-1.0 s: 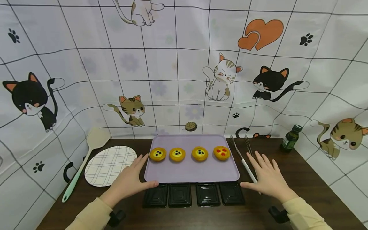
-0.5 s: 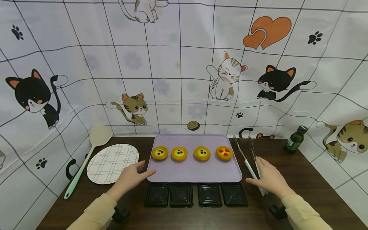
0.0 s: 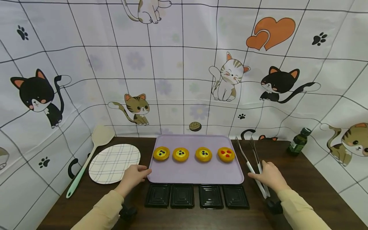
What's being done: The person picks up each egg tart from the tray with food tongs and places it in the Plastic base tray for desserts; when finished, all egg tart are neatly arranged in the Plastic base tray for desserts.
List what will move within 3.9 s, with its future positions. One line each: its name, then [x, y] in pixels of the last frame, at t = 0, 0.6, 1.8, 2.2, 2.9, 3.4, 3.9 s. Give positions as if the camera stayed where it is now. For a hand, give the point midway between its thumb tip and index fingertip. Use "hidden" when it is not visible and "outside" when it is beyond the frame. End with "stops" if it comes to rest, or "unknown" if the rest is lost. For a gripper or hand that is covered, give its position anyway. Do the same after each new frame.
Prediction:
metal tongs with white handles: [254, 165] [254, 165] [252, 161] [255, 159] [269, 163] [263, 169] [254, 167]
right hand: [254, 167] [251, 166] [247, 165] [254, 161] [266, 165] [260, 172] [252, 171]

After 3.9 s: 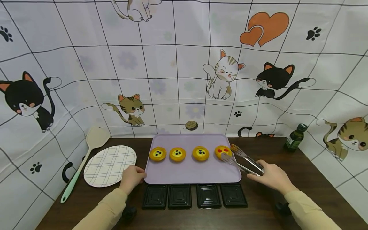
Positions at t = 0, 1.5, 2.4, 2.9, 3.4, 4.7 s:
metal tongs with white handles: [251, 165] [258, 172] [266, 200] [269, 207] [267, 205] [244, 168]
egg tart with red topping: [223, 152] [230, 158] [234, 184] [235, 192] stops
right hand: [249, 169] [256, 175] [264, 203] [266, 210] [264, 208] [244, 172]

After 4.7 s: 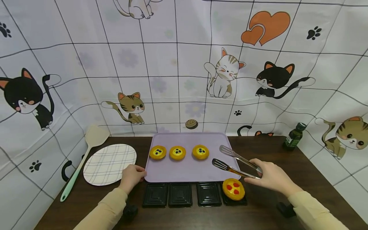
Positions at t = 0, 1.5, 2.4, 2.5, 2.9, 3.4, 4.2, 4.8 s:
metal tongs with white handles: [244, 167] [223, 157] [233, 166] [234, 169] [240, 182] [242, 194] stops
egg tart with blueberries: [201, 152] [201, 152] [205, 159] [206, 162] [210, 172] [209, 187] [209, 190] [209, 190]
right hand: [244, 171] [223, 159] [232, 170] [234, 173] [240, 184] [242, 197] stops

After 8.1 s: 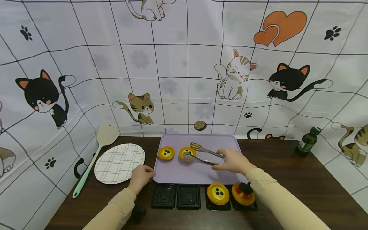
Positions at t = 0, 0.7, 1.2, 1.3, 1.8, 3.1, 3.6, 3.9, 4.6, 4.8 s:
metal tongs with white handles: [210, 158] [220, 175] [223, 188] [223, 191] [220, 194] [222, 192] [218, 183] [211, 173] [196, 156] [193, 155]
egg tart with blueberries: [187, 154] [191, 171] [191, 183] [190, 187] [188, 191] stops
right hand: [212, 161] [221, 177] [223, 190] [223, 193] [221, 196] [223, 194] [218, 185] [213, 176] [198, 159] [195, 157]

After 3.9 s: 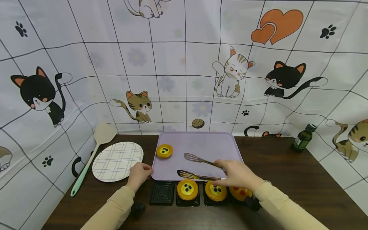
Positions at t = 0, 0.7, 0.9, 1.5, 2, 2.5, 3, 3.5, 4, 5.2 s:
metal tongs with white handles: [209, 170] [194, 153] [191, 152] [186, 152] [184, 152] [187, 152] [194, 157] [198, 169] [198, 179] [191, 189]
egg tart with blueberries: [164, 151] [164, 151] [164, 151] [164, 151] [164, 150] [166, 149] [170, 154] [170, 166] [168, 178] [162, 190]
right hand: [210, 173] [196, 156] [193, 154] [187, 155] [186, 155] [188, 154] [195, 160] [199, 171] [197, 181] [192, 190]

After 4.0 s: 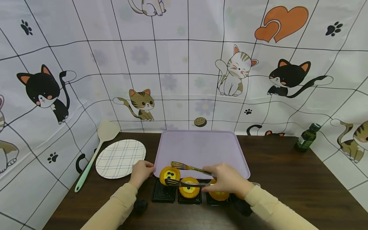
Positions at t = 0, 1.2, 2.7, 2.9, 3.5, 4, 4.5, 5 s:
metal tongs with white handles: [200, 177] [193, 187] [202, 182] [208, 181] [227, 171] [244, 166] [259, 161] [261, 158]
egg tart with blueberries: [170, 176] [164, 187] stops
right hand: [199, 179] [194, 188] [202, 184] [207, 182] [227, 174] [245, 170] [259, 165] [262, 161]

